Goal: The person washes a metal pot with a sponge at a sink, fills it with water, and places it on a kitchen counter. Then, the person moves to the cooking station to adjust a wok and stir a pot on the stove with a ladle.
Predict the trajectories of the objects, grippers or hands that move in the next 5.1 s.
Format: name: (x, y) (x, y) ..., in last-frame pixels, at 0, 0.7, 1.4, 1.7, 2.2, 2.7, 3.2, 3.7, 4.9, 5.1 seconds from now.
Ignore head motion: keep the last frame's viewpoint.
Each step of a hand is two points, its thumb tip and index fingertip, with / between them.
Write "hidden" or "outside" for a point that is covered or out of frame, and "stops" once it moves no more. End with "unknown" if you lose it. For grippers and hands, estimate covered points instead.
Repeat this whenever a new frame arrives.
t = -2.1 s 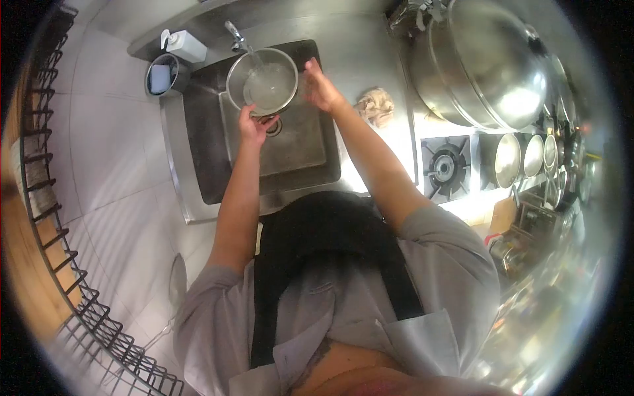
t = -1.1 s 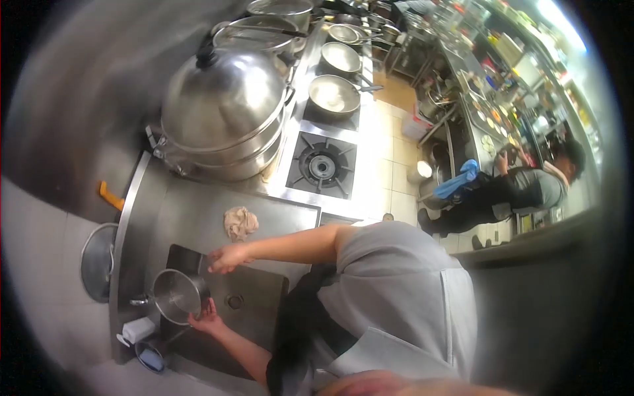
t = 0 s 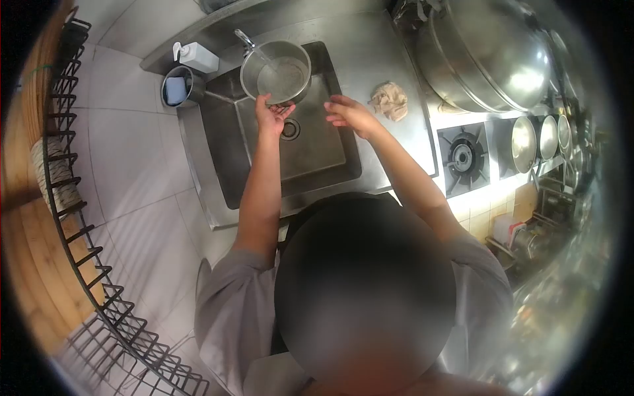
round metal pot: (275, 73) (280, 73) (279, 75) (279, 77) (296, 105) (282, 81) (282, 76) stops
left hand: (268, 95)/(276, 94) (266, 93)/(275, 93) (252, 113)/(268, 114) (253, 144)/(271, 142) (255, 161)/(264, 160) (255, 161)/(261, 160) (254, 165)/(258, 163) (240, 114)/(243, 115) (252, 49)/(252, 58) (252, 50)/(252, 59)
right hand: (327, 105)/(334, 100) (300, 79)/(317, 67) (302, 80)/(317, 66) (302, 82)/(316, 69) (305, 81)/(308, 79) (303, 83)/(318, 69) stops

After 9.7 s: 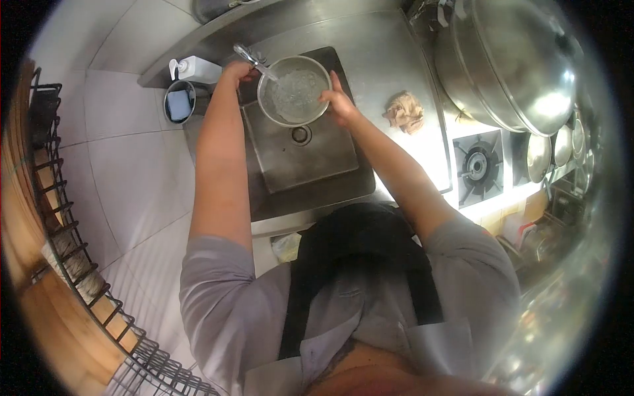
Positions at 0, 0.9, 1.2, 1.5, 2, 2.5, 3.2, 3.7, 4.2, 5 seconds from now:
round metal pot: (294, 91) (299, 92) (314, 101) (329, 117) (384, 151) (467, 202) (520, 256) (519, 274) (521, 279) (536, 282)
left hand: (255, 64)/(257, 67) (252, 66)/(248, 63) (259, 82)/(253, 88) (292, 117)/(300, 115) (329, 142)/(331, 135) (427, 176)/(429, 176) (497, 231)/(495, 228) (506, 235)/(505, 233) (530, 265)/(530, 260) (550, 270)/(548, 266)
right hand: (320, 98)/(334, 75) (327, 99)/(337, 74) (345, 111)/(354, 81) (373, 134)/(378, 101) (430, 196)/(440, 161) (477, 251)/(490, 227) (512, 276)/(517, 270) (510, 287)/(510, 286) (514, 293)/(514, 291) (530, 294)/(528, 293)

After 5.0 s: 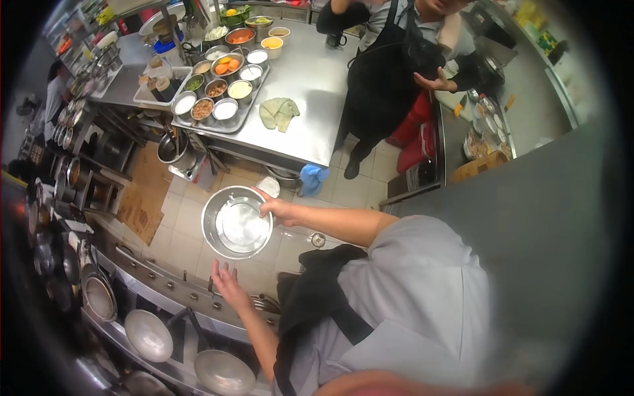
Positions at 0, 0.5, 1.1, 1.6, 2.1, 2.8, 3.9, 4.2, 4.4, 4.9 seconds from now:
round metal pot: (238, 223) (175, 191) (118, 151) (101, 137) (96, 128) (105, 94) (115, 82) stops
left hand: (220, 273)/(215, 263) (143, 216)/(147, 213) (99, 155)/(103, 155) (84, 142)/(88, 139) (81, 134)/(85, 131) (93, 100)/(92, 102) (103, 82)/(101, 84) (101, 83)/(101, 84) (101, 81)/(104, 84) (94, 107)/(95, 111)
right hand: (262, 215)/(250, 189) (191, 187)/(195, 164) (128, 142)/(137, 126) (105, 130)/(111, 128) (96, 121)/(103, 120) (106, 85)/(109, 89) (119, 75)/(125, 77) (116, 74)/(122, 74) (118, 72)/(126, 70) (126, 144)/(133, 148)

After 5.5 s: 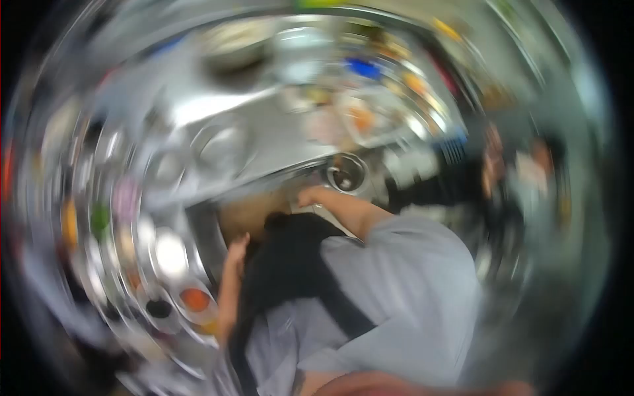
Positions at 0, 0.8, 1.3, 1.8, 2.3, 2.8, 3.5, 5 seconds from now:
long metal ladle: hidden (246, 388) (246, 388) outside outside outside outside outside
left hand: (249, 235)/(245, 234) (301, 352)/(307, 349) (297, 359)/(298, 354) (288, 392)/(294, 386) outside outside outside outside
right hand: (300, 209)/(303, 205) (264, 317)/(261, 311) (294, 361)/(293, 357) (245, 383)/(235, 381) outside outside outside outside

